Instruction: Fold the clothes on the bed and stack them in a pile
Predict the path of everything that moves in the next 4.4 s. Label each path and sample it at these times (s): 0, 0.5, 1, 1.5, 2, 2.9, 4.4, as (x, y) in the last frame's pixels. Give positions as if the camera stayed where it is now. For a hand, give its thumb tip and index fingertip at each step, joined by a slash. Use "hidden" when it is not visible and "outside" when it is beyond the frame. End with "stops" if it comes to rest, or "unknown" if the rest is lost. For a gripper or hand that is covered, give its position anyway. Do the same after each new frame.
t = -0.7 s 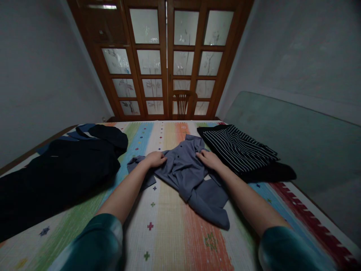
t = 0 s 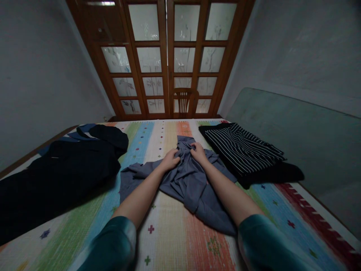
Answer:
left hand: (180, 158)/(181, 157) (175, 143)/(180, 143) (185, 155)/(186, 155) (180, 154)/(179, 152) (170, 153)/(175, 150) (172, 154)/(172, 151) (165, 146)/(166, 144)
right hand: (192, 150)/(189, 146) (194, 139)/(193, 145) unknown

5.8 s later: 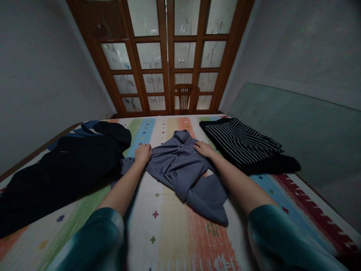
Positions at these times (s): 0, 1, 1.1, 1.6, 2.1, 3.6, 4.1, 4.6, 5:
gray-blue button-up shirt: (180, 164) (177, 151) (178, 149) (178, 146) (179, 145) (176, 147) (179, 157) (176, 158) (176, 159)
left hand: (151, 149)/(150, 148) (167, 151)/(163, 147) (168, 152)/(163, 152) (174, 154)/(168, 145) (167, 151)/(166, 152) (164, 147)/(166, 148) (165, 151)/(163, 153) (161, 160)/(162, 159) (165, 165)/(167, 155)
right hand: (194, 146)/(193, 145) (186, 148)/(188, 140) (188, 145)/(192, 136) (182, 160)/(184, 154) (191, 154)/(189, 153) (197, 149)/(196, 154) (202, 147)/(199, 143) (184, 156)/(187, 149) (184, 162)/(185, 153)

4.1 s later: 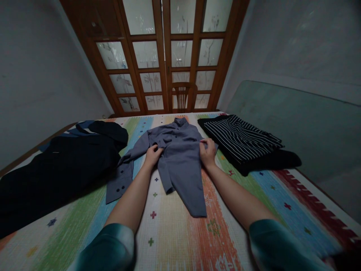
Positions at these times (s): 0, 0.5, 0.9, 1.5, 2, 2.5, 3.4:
gray-blue button-up shirt: (177, 154) (174, 156) (175, 157) (175, 156) (177, 156) (175, 168) (178, 178)
left hand: (163, 149)/(161, 151) (159, 158)/(160, 156) (163, 163)/(166, 152) (166, 164)/(163, 161) (172, 179)/(165, 156) (154, 187)/(155, 169) (177, 175)/(168, 163)
right hand: (201, 144)/(198, 140) (183, 154)/(186, 147) (183, 159)/(184, 150) (181, 165)/(185, 158) (192, 158)/(191, 150) (192, 170)/(194, 160) (183, 172)/(184, 160)

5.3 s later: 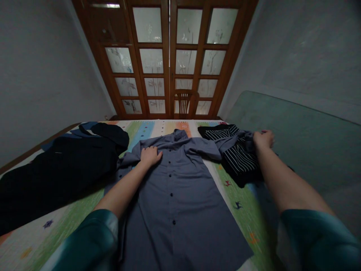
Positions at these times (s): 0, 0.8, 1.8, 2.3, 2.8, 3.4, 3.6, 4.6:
gray-blue button-up shirt: (175, 188) (172, 180) (172, 177) (172, 178) (172, 178) (172, 182) stops
left hand: (162, 152)/(157, 150) (157, 139)/(154, 140) (159, 130)/(153, 125) (171, 148)/(164, 142) (170, 145)/(163, 139) (176, 154)/(167, 147) unknown
right hand: (256, 129)/(256, 127) (186, 138)/(188, 138) (180, 127)/(182, 125) (175, 144)/(180, 139) (175, 145)/(177, 140) (179, 151)/(183, 144) (180, 154)/(183, 146) (227, 148)/(222, 140)

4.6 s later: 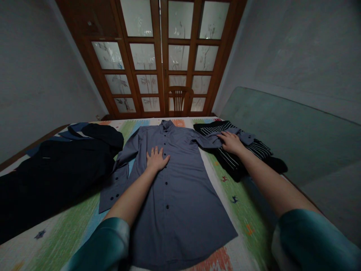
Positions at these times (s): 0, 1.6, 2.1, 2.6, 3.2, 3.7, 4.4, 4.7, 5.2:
left hand: (169, 156)/(162, 148) (169, 155)/(161, 148) (167, 153)/(162, 148) (163, 155)/(157, 146) (143, 155)/(145, 152) (132, 150)/(133, 148) (132, 174)/(132, 169) (131, 176)/(133, 170) (133, 191)/(135, 190)

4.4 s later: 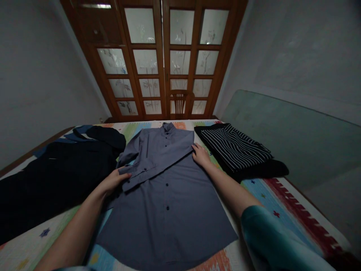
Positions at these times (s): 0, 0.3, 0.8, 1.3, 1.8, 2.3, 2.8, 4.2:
left hand: (134, 175)/(133, 170) (133, 177)/(135, 171) (135, 192)/(136, 190) (141, 175)/(145, 173) (145, 175)/(142, 175) (167, 168)/(164, 159) (167, 168)/(163, 159) (157, 160)/(156, 154)
right hand: (193, 153)/(192, 145) (197, 146)/(194, 142) (197, 150)/(195, 150) (180, 144)/(183, 141) (182, 145)/(184, 140) (181, 157)/(185, 150) (184, 157)/(188, 150) (184, 157)/(188, 150)

